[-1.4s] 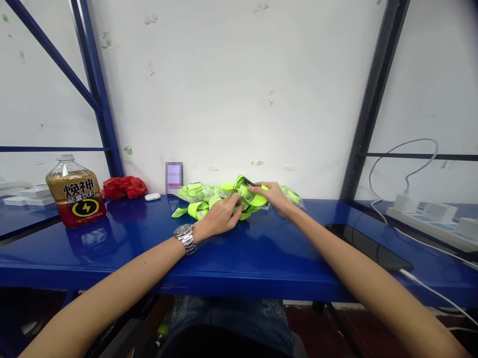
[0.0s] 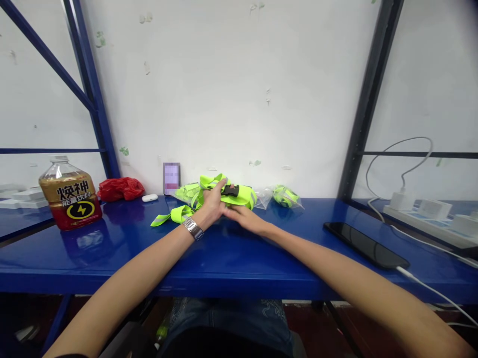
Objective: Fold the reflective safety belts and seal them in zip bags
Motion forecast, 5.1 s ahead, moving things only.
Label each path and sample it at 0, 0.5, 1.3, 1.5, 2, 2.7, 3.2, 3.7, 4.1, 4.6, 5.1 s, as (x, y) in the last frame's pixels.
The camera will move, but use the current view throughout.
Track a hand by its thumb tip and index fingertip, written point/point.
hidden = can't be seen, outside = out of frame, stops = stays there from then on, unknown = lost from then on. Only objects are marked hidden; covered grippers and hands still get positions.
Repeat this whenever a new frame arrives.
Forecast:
neon yellow reflective safety belt: (226, 196) (229, 197) (227, 207) (229, 210) (227, 209) (228, 213) (235, 216) (237, 214) (235, 208) stops
left hand: (228, 179)/(224, 179) (237, 192)/(229, 189) (239, 223)/(240, 227) (243, 224)/(236, 227) (255, 224)/(234, 227) (246, 226)/(252, 223) (243, 229)/(247, 227) (240, 230)/(237, 228) (242, 224)/(236, 225) (242, 212)/(238, 211) (241, 215)/(233, 217)
right hand: (222, 211)/(216, 207) (248, 193)/(253, 193) (243, 225)/(253, 228) (242, 233)/(255, 233) (237, 246)/(253, 241) (239, 213)/(232, 210) (247, 244)/(242, 218) (245, 241)/(246, 233) (247, 222)/(249, 230) (247, 212)/(251, 217) (246, 214)/(245, 218)

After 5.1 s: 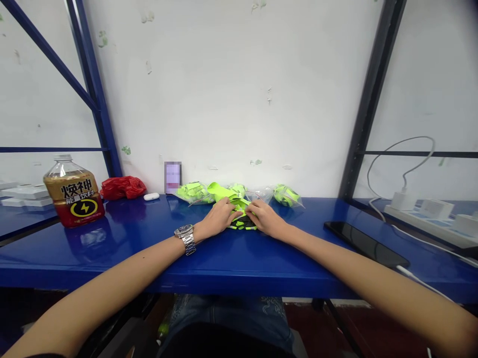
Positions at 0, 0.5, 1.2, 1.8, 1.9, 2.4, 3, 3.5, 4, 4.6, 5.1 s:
neon yellow reflective safety belt: (239, 209) (239, 209) (243, 219) (242, 218) (238, 217) (238, 216) (241, 212) (243, 220) (241, 218) stops
left hand: (242, 213)/(234, 215) (242, 229)/(236, 220) (243, 210)/(232, 217) (239, 210)/(230, 214) (237, 211)/(228, 217) (233, 206)/(235, 209) (241, 218)/(238, 213) (239, 209)/(232, 219) (239, 210)/(237, 215) (241, 227)/(240, 206) (240, 212)/(237, 215)
right hand: (247, 213)/(246, 217) (247, 231)/(248, 223) (248, 209)/(262, 214) (250, 209)/(252, 212) (248, 217)/(247, 210) (247, 228)/(250, 221) (248, 215)/(253, 216) (245, 207)/(262, 213) (247, 210)/(250, 212) (247, 228)/(244, 209) (246, 214)/(251, 218)

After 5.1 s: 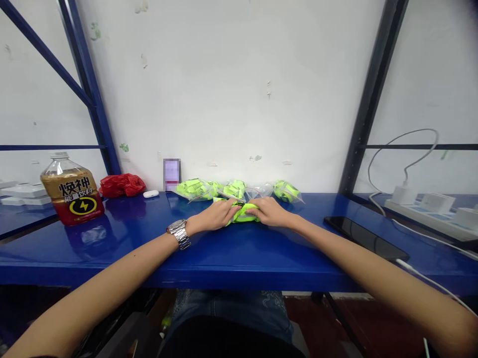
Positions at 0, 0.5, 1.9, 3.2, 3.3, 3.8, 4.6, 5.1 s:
neon yellow reflective safety belt: (243, 212) (245, 218) (242, 218) (246, 196) (247, 197) (252, 183) (254, 186) (255, 187)
left hand: (240, 208)/(237, 211) (240, 201)/(240, 204) (234, 232)/(244, 214) (251, 183)/(245, 177) (249, 185)/(246, 177) (255, 181)/(259, 166) (259, 177)/(255, 169) unknown
right hand: (246, 210)/(251, 214) (246, 203)/(257, 210) (244, 231)/(247, 216) (243, 200)/(248, 197) (242, 200)/(243, 195) (265, 179)/(240, 189) (260, 182)/(258, 176) (258, 187)/(257, 176)

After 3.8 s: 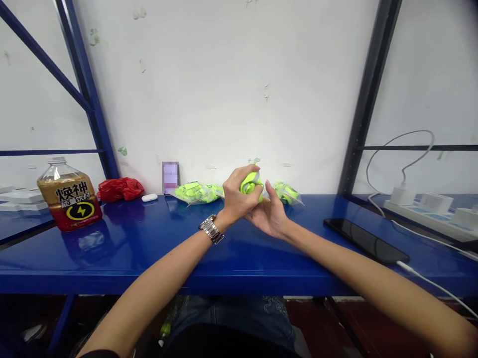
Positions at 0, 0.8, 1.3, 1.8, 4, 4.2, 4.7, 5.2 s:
neon yellow reflective safety belt: (251, 186) (253, 190) (254, 190) (257, 195) (257, 211) (256, 212) (255, 216) (257, 202)
clear plastic zip bag: hidden hidden hidden hidden (221, 216) (229, 212) (236, 216) (233, 189)
right hand: (264, 182)/(239, 192) (258, 186)/(257, 180) (257, 191)/(256, 180) (254, 197)/(256, 187) (255, 214)/(253, 198) (255, 216)/(252, 203) (252, 219)/(250, 202) (254, 200)/(256, 190)

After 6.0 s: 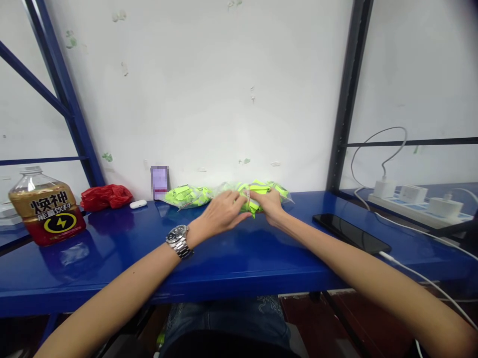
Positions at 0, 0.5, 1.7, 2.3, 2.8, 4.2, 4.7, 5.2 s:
neon yellow reflective safety belt: (249, 199) (241, 206) (236, 210) (235, 221) (236, 217) (230, 209) stops
clear plastic zip bag: (229, 194) (226, 204) (230, 213) (236, 223) (242, 215) (229, 204) stops
left hand: (249, 215)/(245, 202) (237, 218)/(236, 194) (236, 222)/(235, 193) (247, 225)/(248, 193) (251, 221)/(249, 187) (214, 182)/(211, 183) (212, 184)/(217, 179) (222, 185)/(220, 188)
right hand: (247, 192)/(251, 188) (240, 210)/(240, 195) (245, 212)/(237, 196) (235, 220)/(243, 216) (238, 211)/(242, 207) (250, 179)/(242, 171) (252, 183)/(251, 187) (245, 185)/(247, 188)

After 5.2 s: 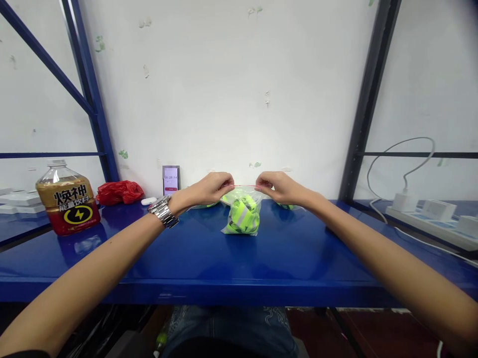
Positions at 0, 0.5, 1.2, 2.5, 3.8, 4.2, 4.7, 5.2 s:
left hand: (235, 187)/(232, 190) (234, 190)/(231, 193) (234, 188)/(232, 193) (239, 191)/(237, 194) (241, 196)/(239, 200) (246, 196)/(242, 200) (236, 195)/(229, 198) (236, 193)/(230, 195)
right hand: (258, 189)/(260, 192) (260, 190)/(260, 193) (261, 190)/(262, 194) (255, 192)/(256, 194) (251, 196)/(254, 197) (251, 197)/(251, 198) (263, 195)/(264, 197) (262, 199)/(262, 191)

